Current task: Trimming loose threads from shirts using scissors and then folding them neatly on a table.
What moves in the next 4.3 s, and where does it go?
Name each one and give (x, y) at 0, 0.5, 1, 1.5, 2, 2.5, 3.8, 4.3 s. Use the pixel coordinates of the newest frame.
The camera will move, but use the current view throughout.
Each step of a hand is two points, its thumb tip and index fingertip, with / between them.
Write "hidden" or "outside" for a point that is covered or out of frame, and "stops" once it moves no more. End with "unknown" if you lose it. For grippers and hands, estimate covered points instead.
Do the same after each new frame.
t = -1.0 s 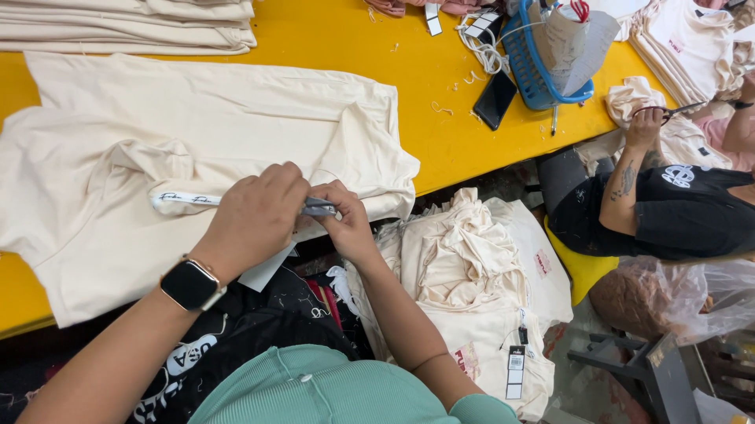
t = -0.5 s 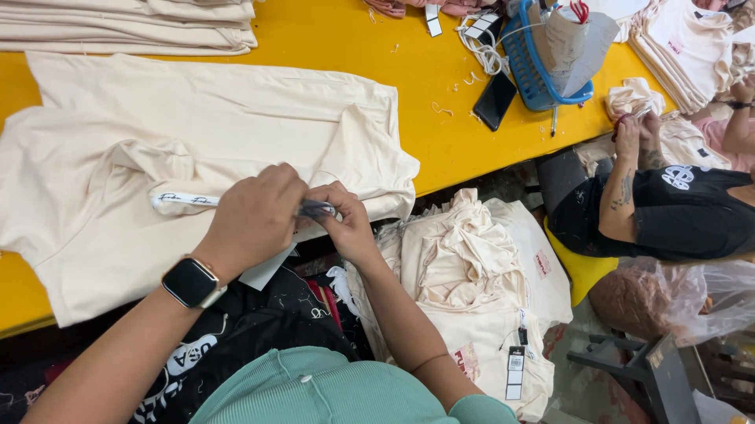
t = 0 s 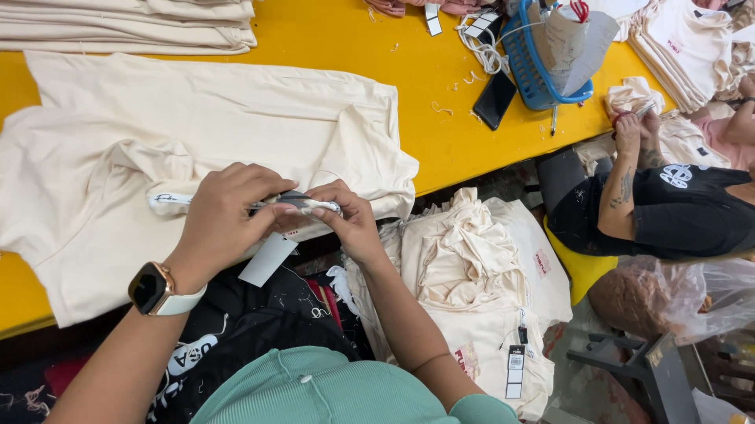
cream T-shirt with hang tag: (206, 163) (210, 161) (208, 176) (225, 170) (221, 178) (235, 177) (213, 164) (215, 174)
black thread snips: (293, 201) (298, 200) outside outside stops
left hand: (292, 206)/(292, 188) (292, 198)/(294, 186) outside (324, 221)/(317, 215) (328, 220)/(326, 224) (280, 129)/(274, 125) (266, 216)/(266, 213) (290, 206)/(283, 203)
right hand: (311, 210)/(310, 206) (312, 211)/(309, 206) (327, 218)/(329, 204) (316, 244)/(329, 230) (353, 147)/(354, 135) (348, 159)/(336, 143) (335, 168)/(310, 154) (334, 163)/(310, 151)

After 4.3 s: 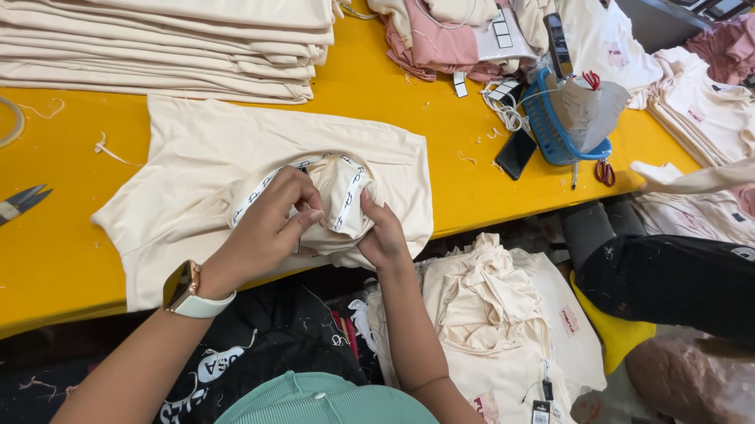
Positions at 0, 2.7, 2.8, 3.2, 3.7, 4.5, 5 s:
cream T-shirt with hang tag: (265, 188) (230, 174) (253, 172) (270, 184) (267, 183) stops
black thread snips: (12, 208) hidden hidden (318, 217) (318, 230) (321, 230) (325, 232)
left hand: (324, 215)/(319, 213) (289, 181)/(299, 166) (301, 195)/(314, 181) (321, 229)/(318, 213) (315, 239)/(309, 230) (319, 236)/(313, 233) (319, 233)/(315, 234)
right hand: (363, 190)/(343, 180) (288, 165)/(282, 151) (303, 178)/(298, 163) (344, 225)/(336, 225) (338, 230)/(332, 231) stops

